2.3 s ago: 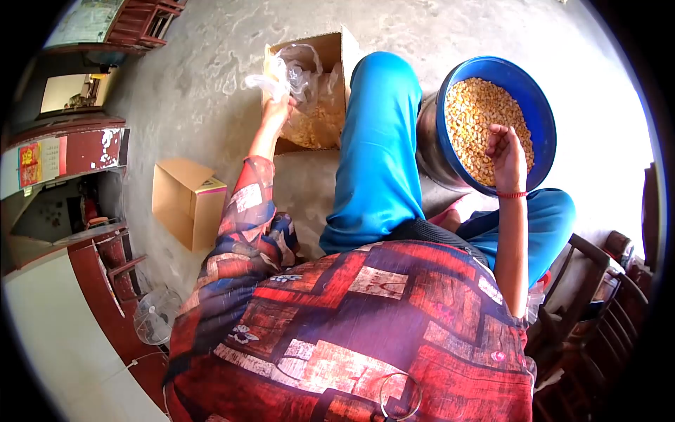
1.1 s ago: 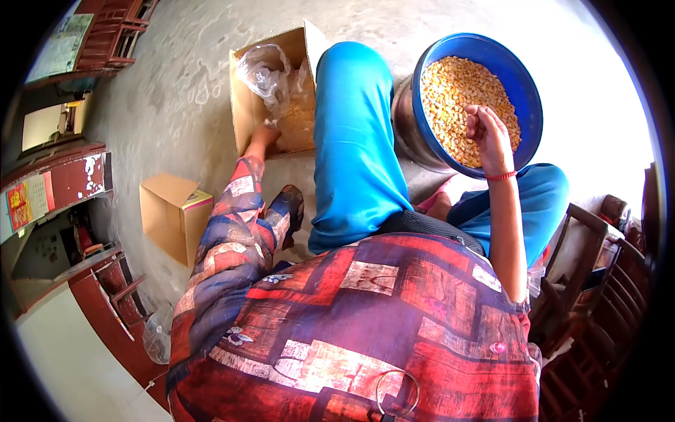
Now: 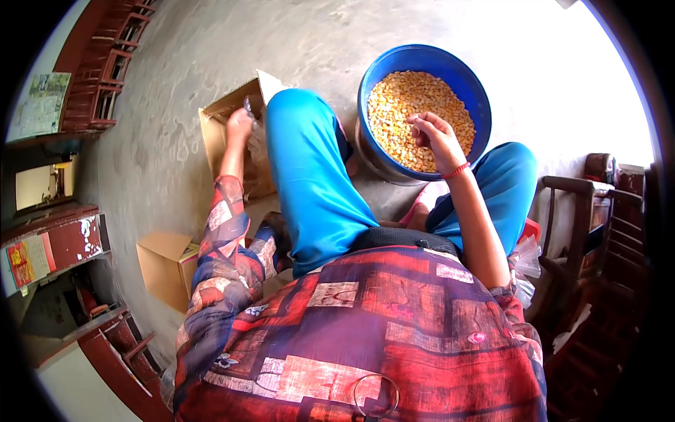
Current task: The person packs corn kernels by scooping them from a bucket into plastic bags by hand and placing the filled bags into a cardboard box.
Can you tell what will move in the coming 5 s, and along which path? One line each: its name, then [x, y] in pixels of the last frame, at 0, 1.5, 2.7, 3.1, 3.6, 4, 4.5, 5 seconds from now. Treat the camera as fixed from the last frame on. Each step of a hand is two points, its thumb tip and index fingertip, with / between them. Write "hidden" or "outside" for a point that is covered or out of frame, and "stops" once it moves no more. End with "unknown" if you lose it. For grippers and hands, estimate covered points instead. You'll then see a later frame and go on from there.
left hand: [250, 118]/[250, 109] [381, 88]/[372, 52] stops
right hand: [418, 121]/[410, 123] [538, 145]/[531, 133] [488, 242]/[493, 241] [482, 244]/[488, 242] [473, 278]/[475, 273] [498, 264]/[502, 265] [478, 272]/[479, 272] [480, 273]/[479, 276]

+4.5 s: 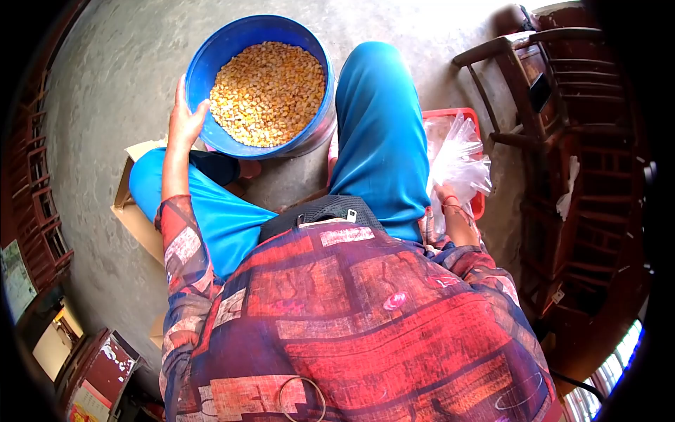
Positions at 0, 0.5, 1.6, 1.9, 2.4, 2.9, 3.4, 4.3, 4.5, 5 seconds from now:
empty clear plastic bag: hidden hidden [460, 176] [459, 181] [459, 178] [463, 131] [221, 80] [246, 88] [235, 100] [235, 100]
bundle of clear plastic bags: [460, 164] [455, 155] [466, 154] [465, 155] [453, 149] stops
left hand: [208, 99]/[185, 75] [207, 99]/[182, 75] [207, 100]/[184, 78] [207, 101]/[182, 78] [207, 101]/[181, 79] [206, 104]/[180, 82] [198, 98]/[197, 70] [219, 91]/[227, 81] [221, 96]/[236, 90] [210, 89]/[213, 80]
right hand: [433, 187]/[435, 185] [435, 187]/[436, 190] [471, 189]/[469, 194] [464, 194]/[462, 193] [464, 189]/[464, 189] [492, 85]/[484, 82] [228, 61]/[220, 54] [284, 54]/[263, 60] [255, 94]/[247, 87] [291, 66]/[273, 61]

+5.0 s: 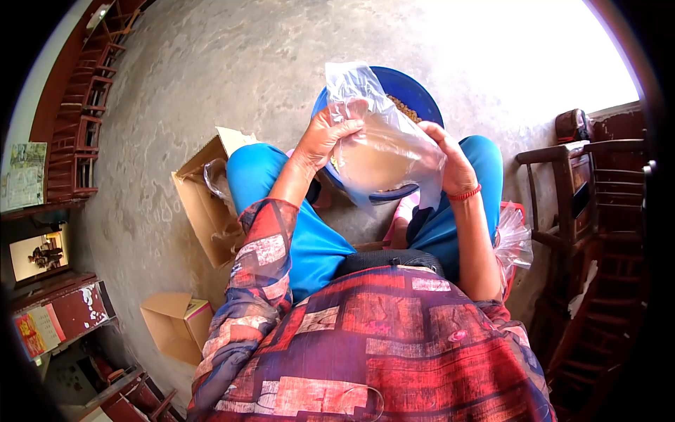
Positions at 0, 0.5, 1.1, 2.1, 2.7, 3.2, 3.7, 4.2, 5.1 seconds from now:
empty clear plastic bag: [380, 142] [387, 145] [376, 125] [411, 122] [392, 119] [398, 150] [396, 146] stops
left hand: [360, 122]/[364, 114] [366, 147]/[379, 146] [343, 112]/[349, 91] [362, 125]/[359, 117] [382, 147]/[383, 147] [382, 143]/[386, 144] [388, 153]/[388, 154] [376, 137]/[378, 140] [390, 155]/[390, 157]
right hand: [439, 139]/[420, 126] [430, 134]/[431, 103] [392, 181]/[379, 192] [442, 141]/[442, 147] [408, 157]/[423, 167] [394, 163]/[394, 165] [391, 164]/[400, 171] [414, 152]/[416, 158] [388, 166]/[397, 172]

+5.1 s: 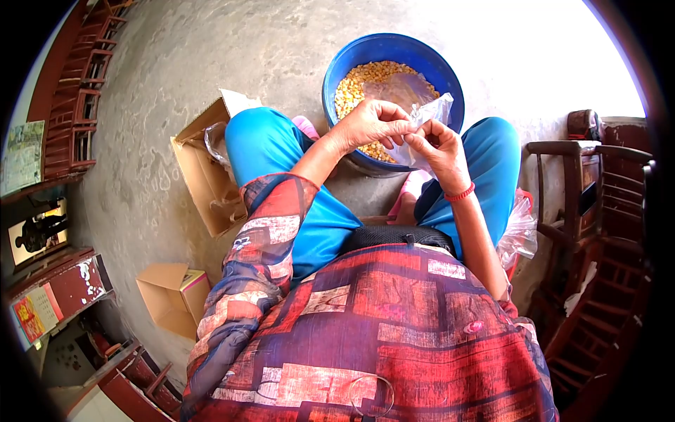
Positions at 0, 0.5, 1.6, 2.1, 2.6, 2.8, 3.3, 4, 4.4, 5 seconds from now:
empty clear plastic bag: [416, 114] [416, 116] [414, 111] [403, 105] [391, 100] [399, 96] [383, 104] [382, 119] [394, 97] [401, 106]
left hand: [411, 125]/[410, 127] [403, 121]/[399, 122] [409, 126]/[410, 128] [401, 123]/[392, 118] [367, 74]/[372, 79] [376, 86]/[380, 84] [351, 70]/[345, 72] [391, 103]/[381, 104] [330, 74]/[335, 65] [383, 104]/[379, 97]
right hand: [409, 136]/[417, 144] [411, 141]/[409, 131] [425, 75]/[429, 53] [392, 114]/[401, 108] [422, 117]/[427, 114] [416, 113]/[425, 103] [418, 132]/[418, 115] [419, 115]/[413, 96] [469, 118]/[461, 105] [402, 115]/[402, 95]

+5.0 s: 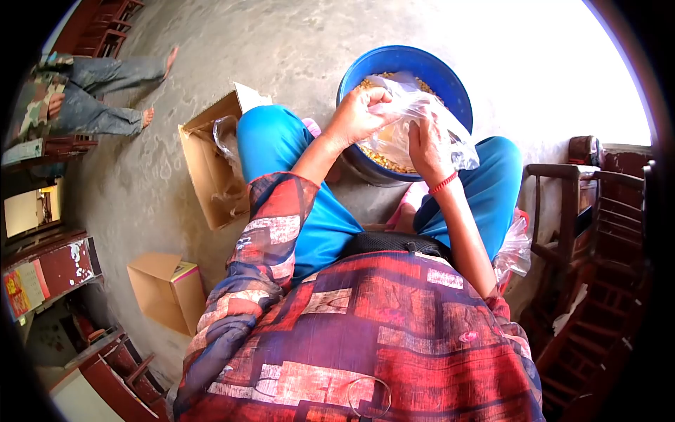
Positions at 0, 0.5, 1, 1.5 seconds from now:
empty clear plastic bag: [413, 118] [399, 115] [424, 97] [406, 99]
left hand: [397, 114]/[393, 107] [379, 88]/[379, 81] [396, 128]/[398, 120] [354, 67]/[360, 69]
right hand: [413, 126]/[415, 107] [400, 147]/[399, 143] [441, 112]/[468, 87] [431, 140]/[436, 117]

